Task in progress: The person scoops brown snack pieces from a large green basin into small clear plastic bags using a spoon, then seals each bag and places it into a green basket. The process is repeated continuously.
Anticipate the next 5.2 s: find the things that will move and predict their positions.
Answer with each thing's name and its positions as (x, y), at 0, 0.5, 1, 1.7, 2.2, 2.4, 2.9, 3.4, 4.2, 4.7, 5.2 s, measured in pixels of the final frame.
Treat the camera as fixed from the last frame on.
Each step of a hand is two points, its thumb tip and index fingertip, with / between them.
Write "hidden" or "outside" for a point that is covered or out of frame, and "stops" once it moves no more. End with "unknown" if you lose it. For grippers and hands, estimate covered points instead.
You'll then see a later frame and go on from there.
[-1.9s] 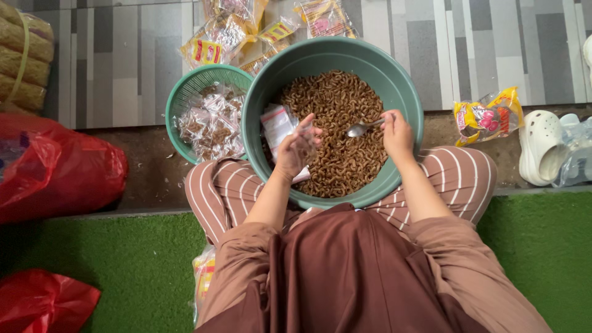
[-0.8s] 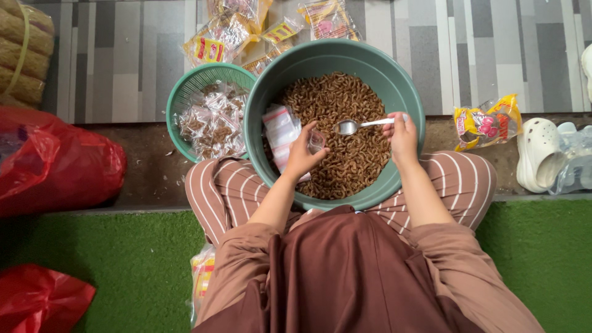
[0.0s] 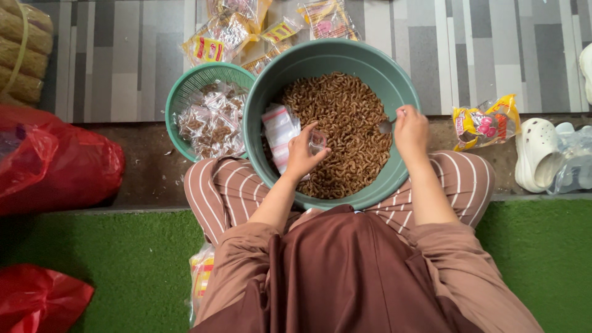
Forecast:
small clear zip bag: (317, 141) (319, 142) (322, 144) (331, 147) (327, 145) (329, 147) (327, 146) (325, 144) hidden hidden hidden
small clear zip bag: hidden hidden hidden hidden hidden hidden hidden hidden hidden (276, 123) (301, 128)
left hand: (328, 152)/(316, 123) (331, 153)/(316, 122) (336, 156)/(314, 121) (326, 143)/(334, 143) (320, 139)/(320, 139) (324, 143)/(324, 142) (325, 142)/(326, 144) (314, 136)/(315, 136) (239, 104)/(237, 96) (280, 138)/(280, 140) (297, 125)/(294, 129)
right hand: (400, 111)/(399, 111) (386, 132)/(388, 119) (332, 147)/(332, 145) (341, 141)/(340, 138) (341, 143)/(342, 134) (335, 147)/(336, 138) (331, 146)/(334, 144) (340, 146)/(343, 145) (342, 152)/(343, 144) (342, 157)/(339, 152) (337, 154)/(337, 145)

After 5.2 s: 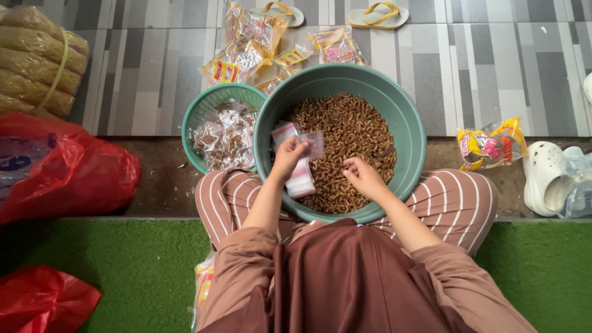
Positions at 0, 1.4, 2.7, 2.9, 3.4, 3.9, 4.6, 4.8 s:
metal spoon: (388, 153) (388, 153) (388, 153) (388, 153) (388, 153) (388, 144) (373, 160) (373, 159)
small clear zip bag: (311, 145) (345, 170) (348, 165) (352, 171) (323, 159) stops
left hand: (307, 142)/(304, 146) (347, 176)/(342, 176) (348, 181)/(346, 172) (346, 186)/(353, 164) (335, 162)/(328, 154) stops
right hand: (345, 172)/(345, 163) (346, 179)/(347, 176) (356, 173)/(352, 162) (348, 182)/(350, 169) (386, 159)/(400, 154) (401, 133)/(398, 135) (383, 144)/(376, 151) (388, 144)/(380, 150)

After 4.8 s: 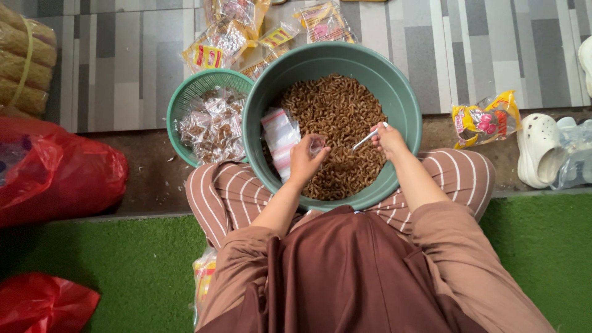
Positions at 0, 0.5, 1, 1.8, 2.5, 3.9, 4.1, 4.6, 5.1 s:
metal spoon: (364, 141) (370, 128) (356, 130) (359, 130) (377, 135) hidden hidden hidden hidden
small clear zip bag: (316, 145) (321, 150) (324, 148) (323, 149) (311, 152) (341, 141) (340, 138) (336, 146) (333, 147)
left hand: (329, 148)/(321, 138) (329, 157)/(323, 140) (332, 159)/(324, 138) (333, 158)/(326, 139) (290, 137)/(319, 110) (333, 141)/(343, 142) (332, 140)/(337, 142) (331, 142)/(331, 141) (331, 144)/(330, 146)
right hand: (379, 123)/(371, 130) (394, 112)/(384, 119) (378, 113)/(369, 120) (391, 112)/(381, 118) (384, 127)/(382, 128) (350, 130)/(350, 129) (350, 132)/(351, 125) (342, 141)/(343, 140) (336, 147)/(339, 144)

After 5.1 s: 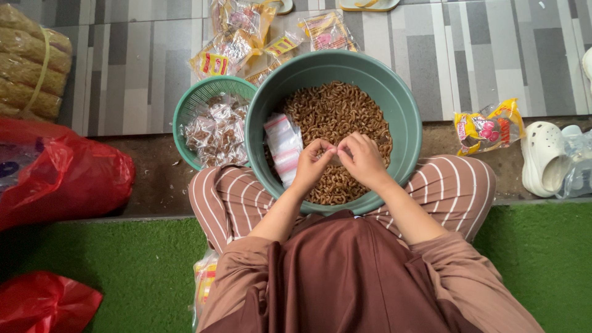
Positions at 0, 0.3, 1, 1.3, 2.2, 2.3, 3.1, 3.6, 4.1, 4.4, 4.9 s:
small clear zip bag: (336, 154) (333, 153) (309, 140) (225, 120) hidden hidden hidden hidden hidden hidden hidden
small clear zip bag: hidden hidden hidden hidden hidden hidden (275, 138) (310, 146) (330, 156) (344, 154) (333, 161)
left hand: (333, 151)/(333, 152) (329, 148)/(332, 148) (295, 133)/(298, 128) (210, 112)/(209, 111) (283, 144)/(284, 148) (280, 143)/(282, 145) (281, 139)/(264, 135) (301, 137)/(296, 128) (322, 148)/(318, 147) (338, 162)/(336, 167) (334, 164)/(334, 165)
right hand: (338, 153)/(342, 151) (337, 153)/(341, 150) (343, 150)/(349, 147) (346, 154)/(349, 143) (343, 162)/(344, 152) (343, 162)/(344, 154) (342, 165)/(342, 158) (328, 162)/(324, 151) (334, 163)/(335, 166) stops

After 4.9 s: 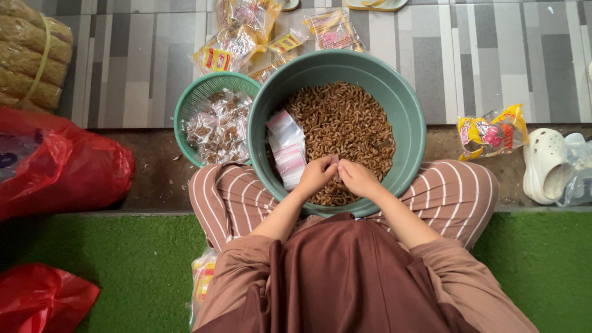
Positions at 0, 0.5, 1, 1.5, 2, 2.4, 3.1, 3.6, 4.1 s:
metal spoon: (387, 143) (387, 143) (387, 143) (387, 143) (377, 132) (364, 128) (365, 137) (367, 134) (358, 136)
small clear zip bag: (335, 163) (335, 152) (349, 162) (317, 151) (319, 151) (319, 151) (319, 152) (320, 152) (324, 153)
left hand: (336, 166)/(336, 166) (340, 162)/(333, 166) (344, 176)/(349, 149) (329, 155)/(322, 147) (330, 155)/(324, 146) (331, 154)/(322, 146) (331, 154)/(324, 147) (331, 155)/(324, 148) (334, 163)/(325, 144)
right hand: (339, 168)/(340, 171) (345, 163)/(338, 156) (346, 170)/(347, 157) (375, 156)/(388, 164) (375, 131)/(374, 131) (376, 115)/(372, 117) (379, 124)/(371, 129) (387, 123)/(379, 126) (376, 121)/(368, 128)

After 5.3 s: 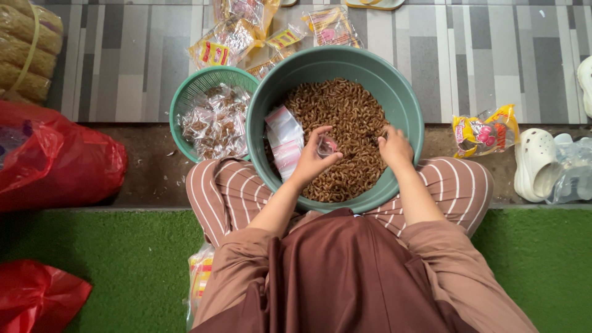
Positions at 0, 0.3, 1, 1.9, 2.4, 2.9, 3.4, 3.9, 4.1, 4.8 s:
small clear zip bag: (326, 146) (331, 149) (341, 143) (336, 149) (335, 151) (333, 149) (298, 122) hidden hidden hidden
left hand: (341, 155)/(331, 127) (342, 158)/(332, 129) (341, 154)/(343, 150) (329, 144)/(329, 142) (333, 149)/(334, 149) (321, 137)/(322, 139) (282, 114)/(284, 118) (231, 94)/(225, 87) (286, 118)/(283, 112) (285, 118)/(286, 119)
right hand: (380, 136)/(385, 128) (340, 159)/(341, 144) (355, 135)/(353, 134) (345, 146)/(343, 135) (338, 150)/(342, 146) (350, 144)/(355, 141) (354, 143)/(356, 139) (351, 148)/(351, 144) (349, 151)/(349, 147) (347, 156)/(346, 153)

